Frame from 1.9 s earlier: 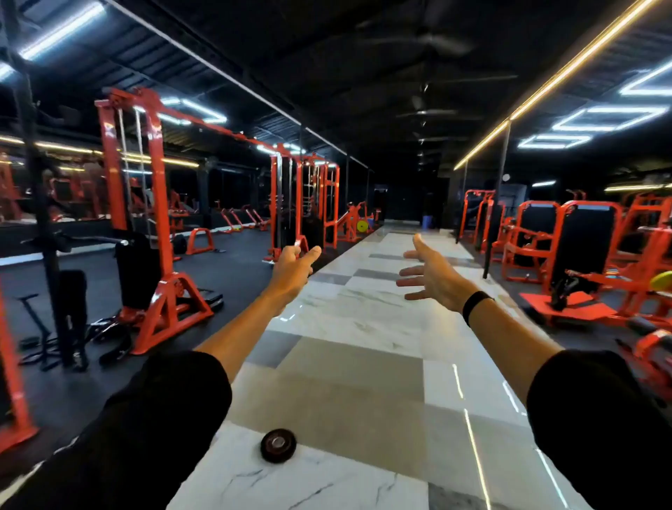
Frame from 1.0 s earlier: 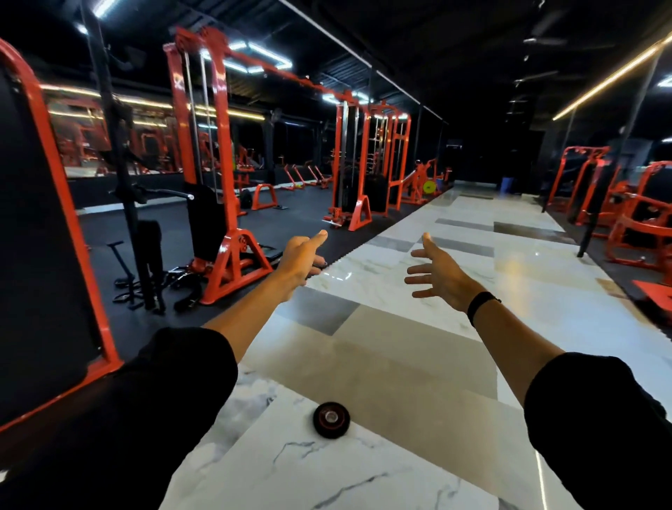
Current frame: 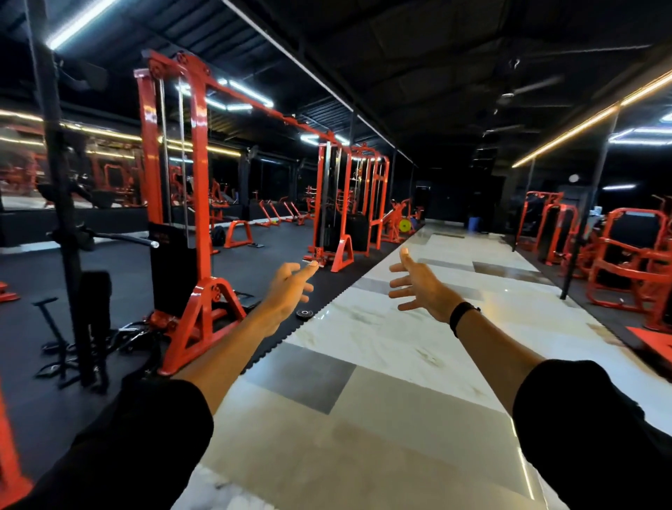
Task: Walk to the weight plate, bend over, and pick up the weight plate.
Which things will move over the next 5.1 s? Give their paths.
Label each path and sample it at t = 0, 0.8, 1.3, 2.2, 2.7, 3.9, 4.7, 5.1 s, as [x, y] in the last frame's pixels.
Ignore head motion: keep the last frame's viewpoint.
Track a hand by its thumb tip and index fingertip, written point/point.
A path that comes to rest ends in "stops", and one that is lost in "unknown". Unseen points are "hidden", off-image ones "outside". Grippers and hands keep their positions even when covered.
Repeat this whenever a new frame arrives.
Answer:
left hand: [311, 261]/[302, 267] [257, 228]/[251, 234] [244, 218]/[243, 222] [262, 216]/[263, 221] [264, 233]/[265, 239] [289, 243]/[288, 248] [294, 246]/[293, 251] [299, 247]/[298, 252]
right hand: [399, 249]/[386, 270] [308, 221]/[303, 238] [286, 217]/[284, 231] [280, 214]/[278, 225] [283, 234]/[281, 243] [304, 242]/[302, 249] [305, 247]/[304, 252] [309, 249]/[309, 253]

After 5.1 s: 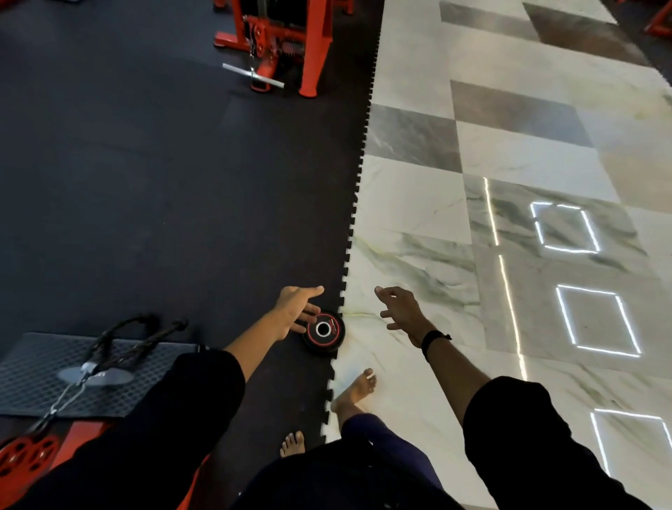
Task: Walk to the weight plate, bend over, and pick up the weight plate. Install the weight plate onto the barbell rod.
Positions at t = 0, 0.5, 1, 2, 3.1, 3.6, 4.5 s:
black weight plate with red ring: [323, 330] [323, 330] [323, 330] [326, 328] [550, 359] hidden hidden
left hand: [325, 288]/[316, 295] [339, 256]/[333, 266] [327, 310]/[311, 308] [324, 326]/[311, 308] [564, 360]/[561, 319] unknown
right hand: [376, 287]/[378, 298] [381, 260]/[384, 269] [347, 317]/[353, 323] [327, 332]/[346, 336] [571, 376]/[621, 419] unknown

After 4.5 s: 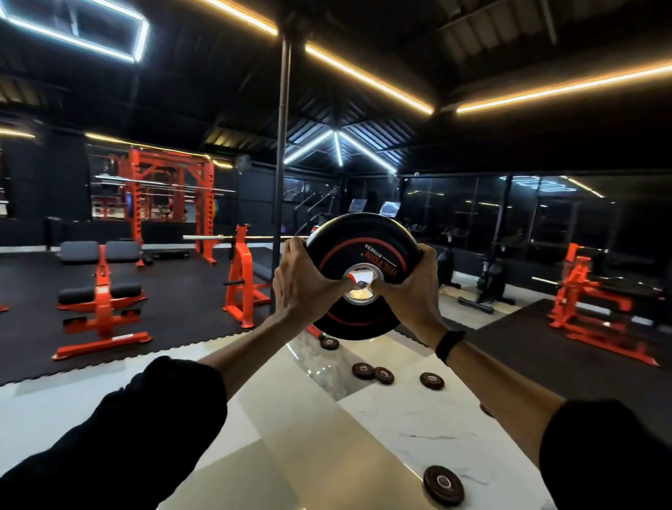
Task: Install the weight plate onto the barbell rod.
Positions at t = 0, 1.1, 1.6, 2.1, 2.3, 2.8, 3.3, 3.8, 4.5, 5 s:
black weight plate with red ring: [362, 278] [338, 237] [356, 241] [368, 238] [371, 238] [375, 250] [378, 256] [368, 263] [363, 266] [362, 266]
left hand: [353, 275]/[312, 249] [333, 235]/[319, 226] [353, 238]/[343, 231] [365, 237]/[357, 232] [369, 237]/[360, 234] [375, 247]/[366, 245] [379, 253]/[370, 252] [366, 259]/[361, 261] [360, 263]/[355, 264] [361, 265]/[356, 264]
right hand: [370, 280]/[405, 249] [339, 236]/[354, 225] [358, 239]/[369, 231] [369, 238]/[379, 230] [372, 238]/[381, 231] [377, 249]/[383, 243] [380, 255]/[382, 252] [370, 259]/[371, 259] [365, 263]/[364, 263] [366, 265]/[366, 264]

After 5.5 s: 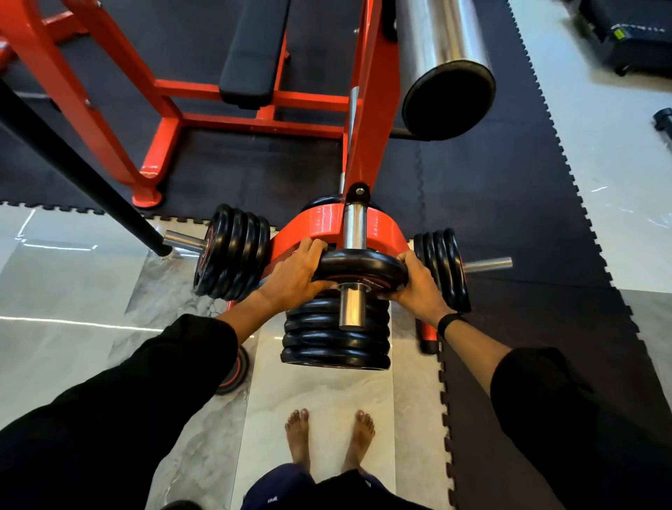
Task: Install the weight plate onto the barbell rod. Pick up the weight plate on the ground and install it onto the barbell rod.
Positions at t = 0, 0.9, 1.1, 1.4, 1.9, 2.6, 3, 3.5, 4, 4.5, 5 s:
black weight plate with red ring: [357, 273] [359, 216] [358, 216] [345, 223] stops
left hand: [336, 284]/[326, 252] [337, 223]/[323, 194] [333, 231]/[314, 200] [290, 287]/[264, 267] [221, 370]/[193, 365] outside outside outside outside [128, 394]/[113, 401] [101, 366]/[92, 366]
right hand: [374, 294]/[394, 269] [374, 230]/[394, 208] [379, 239]/[410, 222] [368, 268]/[375, 266] [286, 302]/[300, 304] outside outside outside [173, 469]/[173, 429] [165, 358]/[185, 332] [139, 343]/[165, 327]

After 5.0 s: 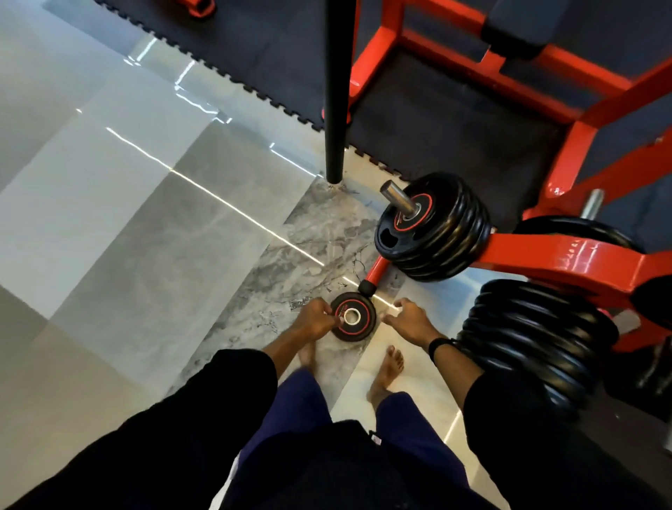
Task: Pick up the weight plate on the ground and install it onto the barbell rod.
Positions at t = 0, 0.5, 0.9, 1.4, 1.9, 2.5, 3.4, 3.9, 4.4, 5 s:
black weight plate with red ring: [352, 317] [352, 317] [352, 317] [352, 317] [352, 317] [352, 317] [354, 323] [378, 349] [426, 433] outside
left hand: [341, 319]/[332, 314] [337, 312]/[326, 306] [345, 309]/[333, 302] [348, 308]/[336, 301] [348, 314]/[337, 307] [345, 316]/[334, 305] [352, 322]/[337, 306] [382, 351]/[344, 331] [427, 432]/[385, 390] outside/[562, 465]
right hand: [381, 315]/[395, 303] [376, 307]/[390, 299] [385, 308]/[398, 299] [390, 309]/[403, 300] [383, 311]/[395, 303] [360, 312]/[377, 310] [356, 325]/[378, 320] [384, 354]/[407, 338] [430, 431]/[465, 405] outside

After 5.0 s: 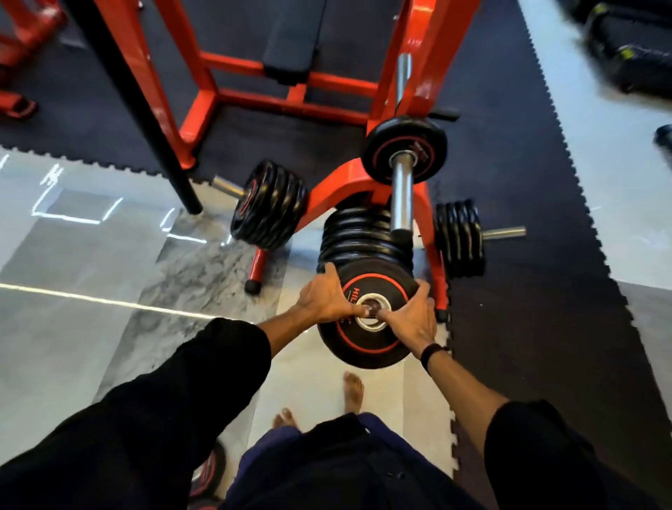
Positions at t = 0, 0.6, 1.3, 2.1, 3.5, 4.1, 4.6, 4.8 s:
black weight plate with red ring: [371, 312] [408, 240] [407, 231] [407, 197] [407, 163] hidden hidden hidden
left hand: [373, 313]/[337, 272] [403, 243]/[367, 207] [400, 239]/[372, 200] [394, 211]/[361, 162] [300, 228]/[262, 211] [101, 482]/outside outside outside
right hand: [375, 313]/[412, 285] [412, 242]/[443, 208] [414, 236]/[441, 199] [419, 204]/[450, 152] [304, 223]/[290, 178] [125, 410]/[92, 382] outside outside

